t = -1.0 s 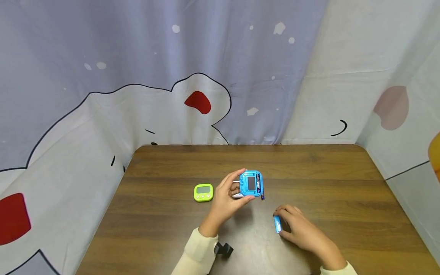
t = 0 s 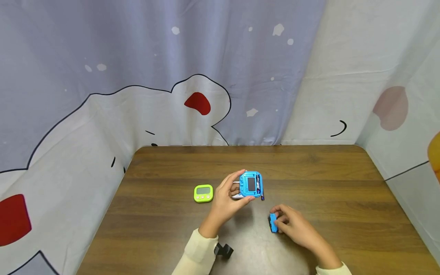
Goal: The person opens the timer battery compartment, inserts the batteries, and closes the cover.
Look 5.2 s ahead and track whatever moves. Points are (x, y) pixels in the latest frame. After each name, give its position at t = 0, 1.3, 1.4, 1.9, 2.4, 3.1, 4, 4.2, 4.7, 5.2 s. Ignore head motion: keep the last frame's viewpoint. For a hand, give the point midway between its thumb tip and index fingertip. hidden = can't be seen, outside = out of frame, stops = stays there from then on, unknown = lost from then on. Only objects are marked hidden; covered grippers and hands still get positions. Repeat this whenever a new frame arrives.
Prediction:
blue battery cover: (274, 222) (266, 187) (265, 186) (264, 185) (262, 185) (261, 186) (260, 184) (260, 184) (261, 186) (262, 187)
right hand: (269, 216) (266, 181) (266, 181) (263, 179) (261, 180) (261, 181) (262, 181) (261, 181) (261, 184) (262, 185)

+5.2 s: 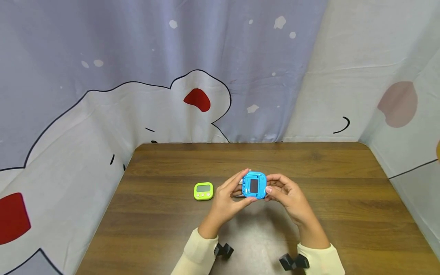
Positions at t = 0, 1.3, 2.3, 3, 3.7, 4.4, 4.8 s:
right hand: (263, 184) (263, 184) (255, 185) (251, 190) (253, 185) (254, 184) (256, 184)

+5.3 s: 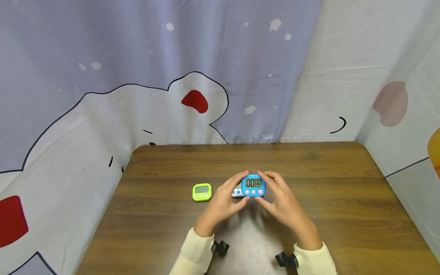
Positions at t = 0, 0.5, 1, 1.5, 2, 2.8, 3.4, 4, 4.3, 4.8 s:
blue digital timer: (254, 186) (257, 190) (263, 198) (276, 200) (288, 193) (291, 192) (291, 192) (294, 187) stops
white digital timer: (237, 191) (237, 191) (237, 191) (237, 191) (237, 191) (237, 191) (240, 191) (240, 190) (240, 190) (244, 180)
left hand: (246, 184) (248, 187) (250, 189) (240, 185) (237, 184) (236, 185) (238, 185) (238, 186) (238, 185) (241, 176)
right hand: (254, 184) (255, 188) (261, 191) (270, 192) (281, 186) (285, 185) (286, 185) (286, 184) (287, 185) (291, 177)

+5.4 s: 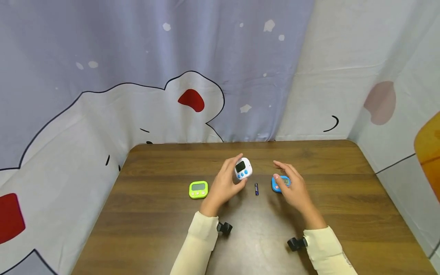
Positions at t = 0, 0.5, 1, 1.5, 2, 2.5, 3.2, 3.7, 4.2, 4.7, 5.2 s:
white digital timer: (243, 169) (243, 167) (246, 167) (245, 167) (250, 168) (254, 167) (257, 168) (258, 172) (257, 174) stops
left hand: (241, 167) (242, 166) (244, 166) (244, 166) (247, 169) (250, 170) (247, 165) (251, 169) stops
right hand: (270, 168) (258, 169) (254, 171) (253, 170) (255, 170) (259, 168) (263, 166) (263, 169) (263, 170) (260, 171) (259, 172)

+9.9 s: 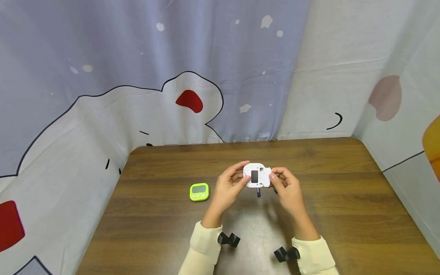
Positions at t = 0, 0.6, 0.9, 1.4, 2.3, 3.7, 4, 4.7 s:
white battery cover: (267, 176) (262, 180) (255, 189) (246, 203) (247, 205) (245, 208) stops
right hand: (267, 173) (261, 177) (254, 184) (245, 199) (246, 202) (253, 187) stops

